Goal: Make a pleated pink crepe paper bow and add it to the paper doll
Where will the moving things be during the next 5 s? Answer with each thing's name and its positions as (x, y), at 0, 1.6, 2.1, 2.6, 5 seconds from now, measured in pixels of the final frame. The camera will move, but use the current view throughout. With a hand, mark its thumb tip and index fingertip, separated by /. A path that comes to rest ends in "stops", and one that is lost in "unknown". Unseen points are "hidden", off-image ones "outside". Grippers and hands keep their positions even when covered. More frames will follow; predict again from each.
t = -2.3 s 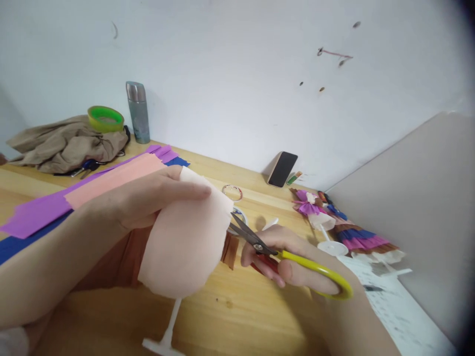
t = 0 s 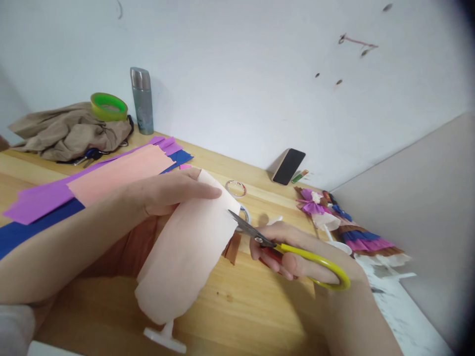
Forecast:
scissors with yellow and red handles: (261, 240) (243, 226) (243, 226) (243, 226) (285, 205)
long pale pink crepe paper strip: (189, 237) (216, 180) (216, 186) (217, 185) (233, 130)
left hand: (228, 195)/(228, 207) (246, 200)/(225, 239) (247, 207)/(227, 263) (240, 199)/(220, 246) (214, 131)/(236, 142)
right hand: (279, 260)/(258, 262) (266, 238)/(224, 246) unknown

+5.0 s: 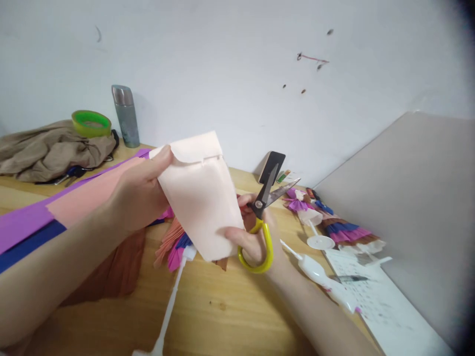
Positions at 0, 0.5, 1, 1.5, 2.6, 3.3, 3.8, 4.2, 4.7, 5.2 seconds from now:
scissors with yellow and red handles: (259, 208) (249, 214) (247, 211) (230, 219) (298, 198) (259, 202) (257, 206) (266, 246) (270, 250) (270, 250)
long pale pink crepe paper strip: hidden (168, 151) (162, 154) (170, 164) (111, 134) (92, 203) stops
small pale pink crepe paper piece: (208, 208) (196, 213) (195, 214) (193, 213) (245, 232) (228, 243) (223, 209) (192, 176) (213, 216) (217, 217)
left hand: (185, 148)/(207, 155) (159, 129)/(192, 148) (162, 143)/(180, 151) (179, 154)/(185, 166) (95, 135)/(115, 134) (197, 181)/(201, 191) (231, 208)/(231, 194) (207, 164)/(200, 149) (222, 216)/(233, 196) (227, 211)/(221, 212)
right hand: (226, 230)/(239, 208) (222, 225)/(229, 227) (222, 233)/(219, 213) (208, 234)/(214, 229) (264, 207)/(267, 210) (238, 214)/(241, 216) (241, 222)/(246, 224) (261, 253)/(268, 251) (249, 209)/(245, 199) (243, 192)/(244, 178)

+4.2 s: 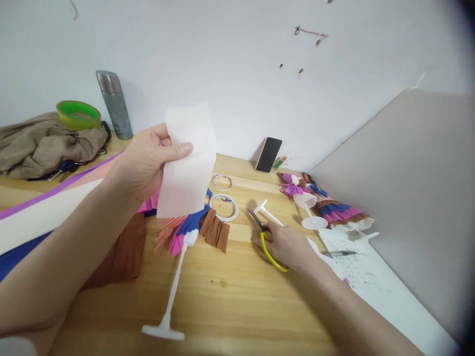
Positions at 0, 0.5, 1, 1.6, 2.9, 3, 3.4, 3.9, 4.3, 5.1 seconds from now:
scissors with yellow and red handles: (263, 229) (282, 234) stops
small pale pink crepe paper piece: (187, 163) (211, 203) (214, 203) (206, 207) (223, 181) (221, 179) (218, 180) (217, 174) (223, 171) (216, 169)
left hand: (202, 150)/(194, 136) (219, 202)/(229, 183) (224, 197)/(219, 199) (222, 180)/(217, 168) (214, 182)/(207, 192) unknown
right hand: (258, 236)/(265, 233) (246, 193)/(242, 185) (239, 177)/(240, 164) (232, 178)/(232, 176) (233, 178)/(234, 175) (233, 178)/(234, 181) (229, 177)/(228, 182) (229, 172)/(232, 176) (231, 176)/(233, 180) (224, 181)/(229, 184)

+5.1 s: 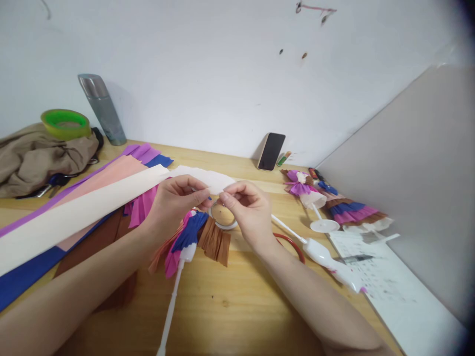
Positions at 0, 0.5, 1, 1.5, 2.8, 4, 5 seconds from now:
left hand: (214, 192)/(208, 195) (219, 198)/(207, 193) (213, 195)/(208, 192) (207, 192)/(208, 185) (211, 192)/(203, 194) (205, 191)/(208, 183) (214, 199)/(212, 180)
right hand: (219, 194)/(226, 196) (219, 195)/(222, 193) (220, 194)/(219, 190) (222, 193)/(219, 187) (222, 190)/(229, 193) (225, 189)/(220, 184) (229, 189)/(223, 194)

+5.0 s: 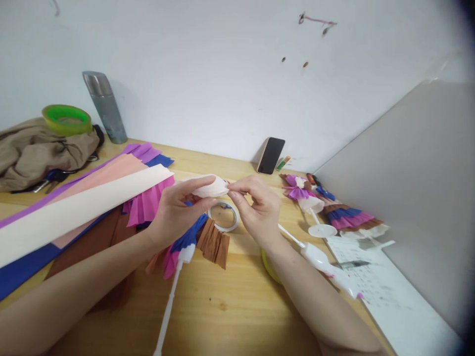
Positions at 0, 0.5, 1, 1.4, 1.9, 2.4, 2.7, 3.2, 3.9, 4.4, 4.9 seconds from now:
small pale pink crepe paper piece: (213, 187) (218, 192) (221, 200) (220, 202) (220, 201) (220, 206) (220, 209) (223, 205) (222, 207) (226, 199) (220, 206)
left hand: (216, 199)/(214, 181) (218, 195)/(214, 195) (219, 200)/(214, 205) (217, 201)/(213, 203) (218, 200)/(215, 203) (217, 203)/(216, 206) (222, 201)/(214, 215) (222, 206)/(218, 212) (224, 206)/(218, 214) (222, 199)/(216, 206) (201, 174)/(200, 189)
right hand: (231, 190)/(225, 195) (227, 192)/(227, 196) (224, 198)/(222, 196) (228, 201)/(227, 206) (222, 203)/(221, 199) (227, 204)/(227, 208) (224, 207)/(226, 210) (229, 201)/(222, 206) (221, 200)/(227, 213) (233, 192)/(236, 191) (246, 184)/(249, 188)

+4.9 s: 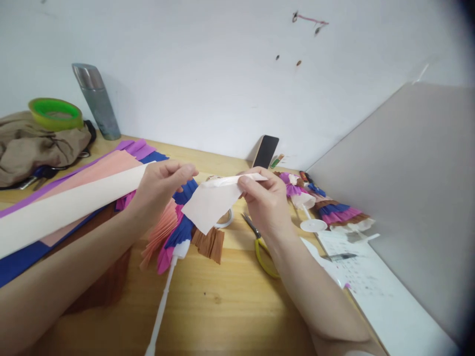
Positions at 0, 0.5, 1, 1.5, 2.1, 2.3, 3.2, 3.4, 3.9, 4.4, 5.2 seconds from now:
small pale pink crepe paper piece: (214, 200) (216, 186) (219, 191) (219, 195) (214, 193) (215, 190) (216, 193) (216, 192) (217, 191) (216, 195) (218, 198)
left hand: (195, 168)/(194, 183) (218, 193)/(200, 158) (219, 199)/(207, 184) (220, 200)/(217, 193) (220, 199)/(216, 177) (218, 198)/(212, 177) (223, 201)/(211, 188) (222, 197)/(214, 186) (224, 202)/(214, 187) (223, 202)/(210, 196) (220, 197)/(216, 197)
right hand: (240, 178)/(243, 182) (233, 184)/(233, 191) (226, 191)/(226, 195) (224, 193)/(224, 196) (224, 193)/(223, 202) (227, 192)/(226, 197) (221, 196)/(222, 198) (223, 194)/(227, 199) (224, 192)/(229, 198) (221, 195)/(227, 203) (218, 195)/(224, 203)

